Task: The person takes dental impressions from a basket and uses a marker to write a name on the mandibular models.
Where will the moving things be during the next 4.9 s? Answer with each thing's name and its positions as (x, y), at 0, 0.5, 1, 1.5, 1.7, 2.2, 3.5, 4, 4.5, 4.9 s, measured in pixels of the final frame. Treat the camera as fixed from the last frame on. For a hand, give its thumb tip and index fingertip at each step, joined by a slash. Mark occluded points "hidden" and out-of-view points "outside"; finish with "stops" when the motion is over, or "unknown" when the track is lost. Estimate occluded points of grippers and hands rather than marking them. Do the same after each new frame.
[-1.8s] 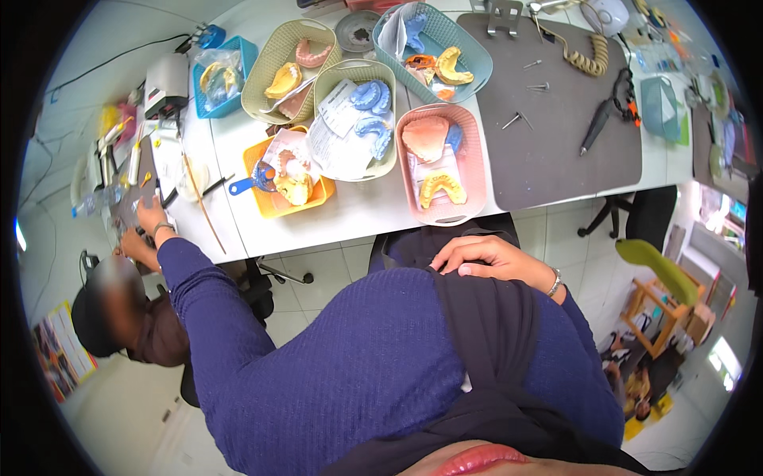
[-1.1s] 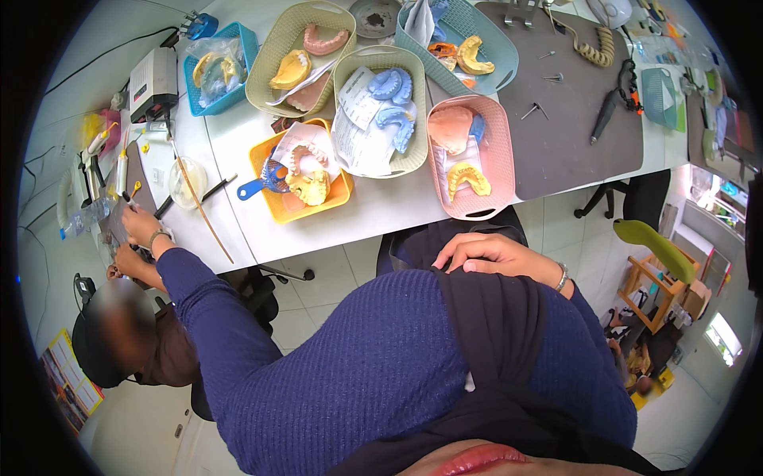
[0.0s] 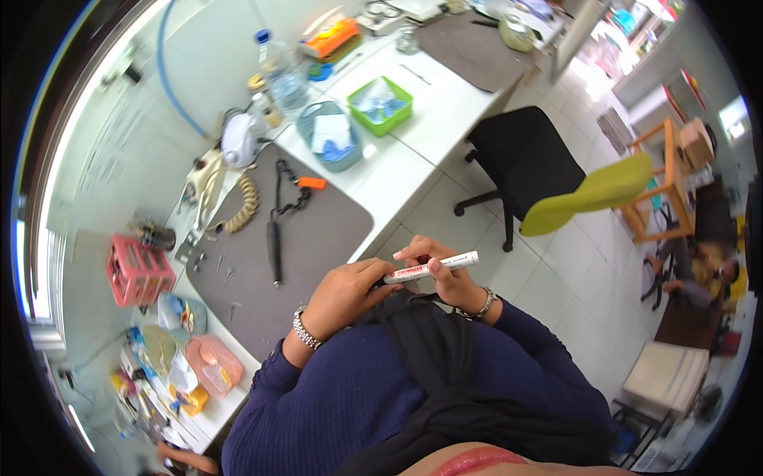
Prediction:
white Snowman marker: (432, 267) (462, 191) (478, 127) (465, 67) (453, 88) (454, 83) (383, 91) (385, 87) (433, 26) (439, 24)
black marker cap: (383, 281) hidden hidden hidden hidden (436, 92) (436, 92) (436, 92) hidden hidden
broad blue dental model: (392, 107) (392, 107) (392, 107) (392, 107) (392, 107) (392, 107) (384, 90) (389, 86) (410, 40) (408, 29)
left hand: (395, 290)/(386, 276) (429, 201)/(423, 190) (453, 153)/(444, 160) (448, 109)/(446, 112) (443, 115)/(441, 110) (387, 115)/(380, 106) (379, 99)/(369, 92) (386, 93)/(376, 88) (410, 46)/(394, 37) (384, 30)/(391, 28)
right hand: (428, 260)/(397, 259) (432, 183)/(434, 185) (453, 122)/(448, 125) (445, 65)/(438, 70) (436, 87)/(431, 86) (438, 82)/(433, 81) (380, 88)/(368, 85) (378, 82)/(372, 78) (422, 46)/(412, 27) (418, 38)/(420, 20)

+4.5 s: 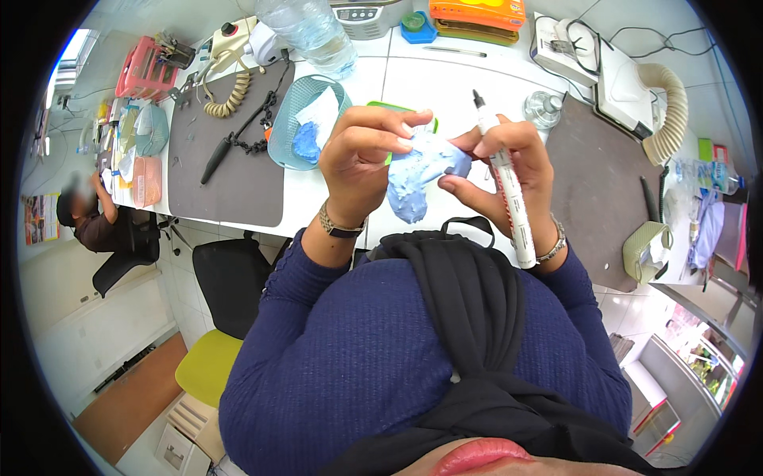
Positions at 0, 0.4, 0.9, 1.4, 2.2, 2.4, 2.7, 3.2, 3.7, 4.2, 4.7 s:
white Snowman marker: (507, 184) (522, 193) (607, 205) (620, 200) (576, 228) (581, 225) (578, 212) stops
broad blue dental model: (421, 169) (452, 147) (460, 168) (467, 173) stops
left hand: (431, 166)/(409, 137) (399, 110)/(470, 97) (412, 120)/(492, 122) (425, 129)/(505, 137) (458, 132)/(510, 146) stops
right hand: (440, 189)/(474, 146) (464, 168)/(506, 150) (638, 223)/(618, 139) (641, 179)/(614, 147) (483, 180)/(515, 198) (486, 181)/(521, 197) (484, 175)/(517, 190) (484, 176)/(518, 191) (486, 175)/(517, 193) (490, 178)/(521, 194) (496, 170)/(522, 189)

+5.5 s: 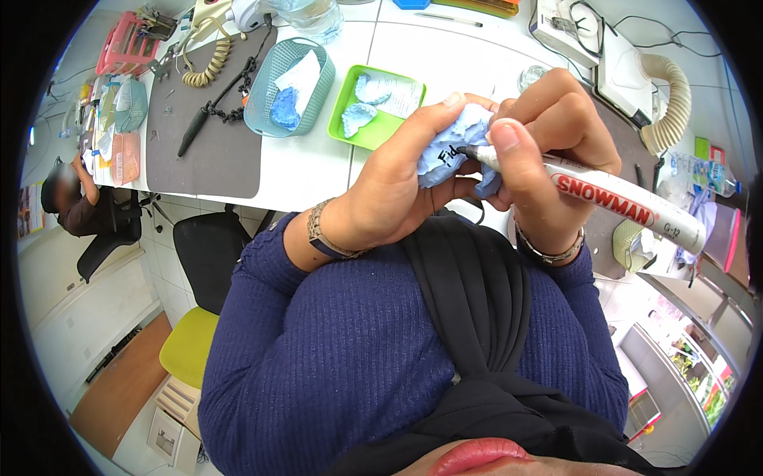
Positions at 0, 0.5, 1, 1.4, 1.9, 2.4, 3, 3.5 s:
white Snowman marker: (589, 188) (590, 184) (596, 181) (593, 181) (597, 175) (594, 146) (571, 161) (557, 150)
broad blue dental model: (455, 140) (455, 140) (456, 140) (455, 140) (453, 141) (331, 101) (396, 116) (403, 130)
left hand: (444, 86)/(507, 120) (446, 85)/(509, 119) (445, 87)/(506, 116) (442, 88)/(508, 117) (438, 88)/(504, 120) (323, 85)/(351, 76) (398, 131)/(398, 100) (400, 140)/(411, 110)
right hand: (494, 127)/(522, 155) (503, 123)/(533, 151) (508, 119)/(538, 152) (512, 114)/(539, 149) (527, 107)/(543, 137) (590, 113)/(571, 126) (560, 132)/(546, 143) (542, 125)/(531, 136)

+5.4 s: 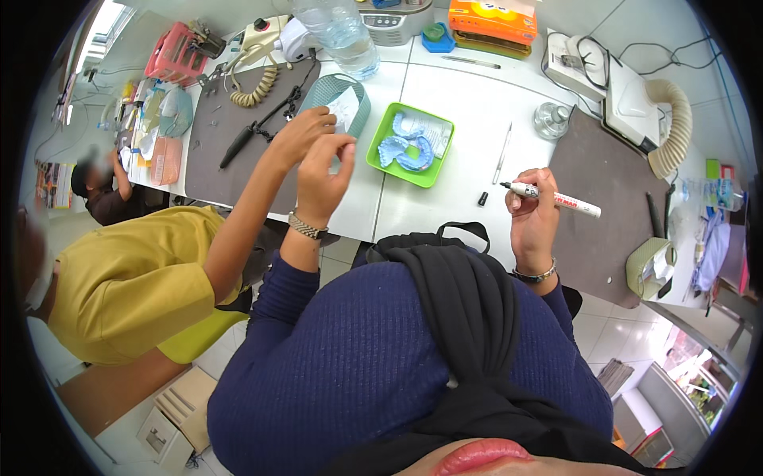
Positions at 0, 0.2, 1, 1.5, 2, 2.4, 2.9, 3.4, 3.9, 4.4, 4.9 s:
white Snowman marker: (554, 199) (562, 206) (543, 172) (538, 167) (528, 158) (542, 162) (555, 175) (554, 169) (557, 170) (559, 175) (558, 176)
thin horseshoe-shaped blue dental model: (405, 126) (405, 126) (405, 126) (405, 126) (405, 126) (405, 126) (402, 122) (401, 121) (402, 112) (411, 133) (418, 141)
left hand: (346, 148)/(346, 144) (387, 173)/(385, 171) (371, 199)/(365, 204) (371, 200)/(366, 203) (369, 198)/(365, 200) (402, 146)/(402, 134) (411, 147)/(407, 133) (409, 143)/(410, 143) (395, 117)/(401, 116) (387, 115)/(420, 126) (408, 109)/(420, 145)
right hand: (543, 173)/(529, 185) (551, 181)/(538, 191) (530, 150)/(518, 164) (527, 147)/(516, 158) (515, 137)/(504, 151) (530, 142)/(520, 154) (545, 155)/(534, 164) (543, 150)/(532, 160) (547, 150)/(537, 161) stops

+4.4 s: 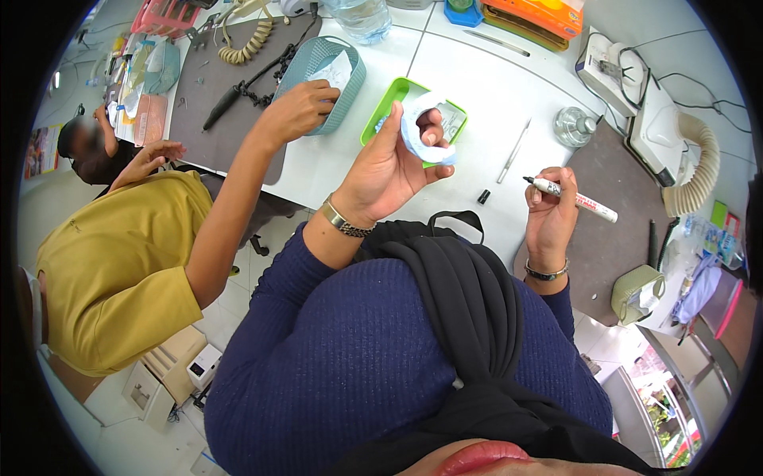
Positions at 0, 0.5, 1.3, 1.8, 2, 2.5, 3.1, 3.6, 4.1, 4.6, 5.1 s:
thin horseshoe-shaped blue dental model: (417, 129) (425, 141) (417, 146) (431, 146) (443, 152) (416, 138) (353, 119) (403, 121) (426, 133) (432, 147) (446, 141)
left hand: (391, 101)/(429, 121) (417, 99)/(426, 146) (407, 114)/(414, 152) (423, 126)/(431, 156) (432, 130)/(468, 154) (404, 115)/(446, 119) (334, 106)/(375, 101) (375, 97)/(436, 117) (405, 104)/(466, 143) (413, 112)/(473, 156) (427, 109)/(481, 128)
right hand: (567, 173)/(553, 180) (565, 172)/(551, 181) (553, 164)/(541, 174) (555, 165)/(543, 174) (554, 166)/(542, 176) (555, 165)/(541, 175) (556, 165)/(542, 175) (557, 165)/(544, 174) (561, 165)/(547, 174) (569, 159)/(557, 171) (555, 144)/(553, 150)

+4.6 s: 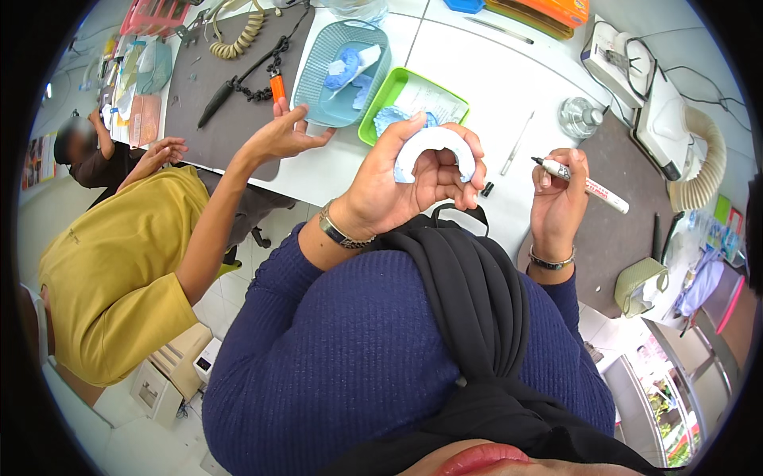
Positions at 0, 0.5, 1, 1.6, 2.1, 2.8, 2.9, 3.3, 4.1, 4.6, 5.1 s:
white Snowman marker: (583, 183) (592, 191) (564, 190) (577, 193) (593, 182) (500, 137) (494, 133) (494, 141) (583, 175) (605, 174) (567, 180)
thin horseshoe-shaped blue dental model: (434, 143) (449, 137) (450, 140) (454, 139) (451, 136) (410, 163) (409, 162) (410, 159) (465, 143) (456, 142) (408, 138)
printed dental order slip: (432, 101) (432, 101) (432, 101) (432, 101) (432, 101) (432, 101) (464, 118) (468, 111) (547, 116) (534, 116) (515, 110)
left hand: (414, 106)/(478, 152) (428, 103)/(486, 122) (435, 104)/(487, 114) (432, 102)/(483, 117) (428, 101)/(475, 110) (408, 143)/(429, 143) (405, 142)/(427, 139) (407, 139)/(425, 138) (497, 155)/(513, 128) (486, 150)/(501, 128) (397, 112)/(439, 116)
right hand: (576, 154)/(564, 166) (567, 144)/(564, 150) (504, 122)/(511, 145) (560, 135)/(548, 150) (596, 142)/(579, 142) (489, 127)/(490, 110) (495, 121)/(486, 106) (501, 125)/(491, 111) (557, 121)/(523, 98) (590, 131)/(580, 117) (533, 131)/(550, 130)

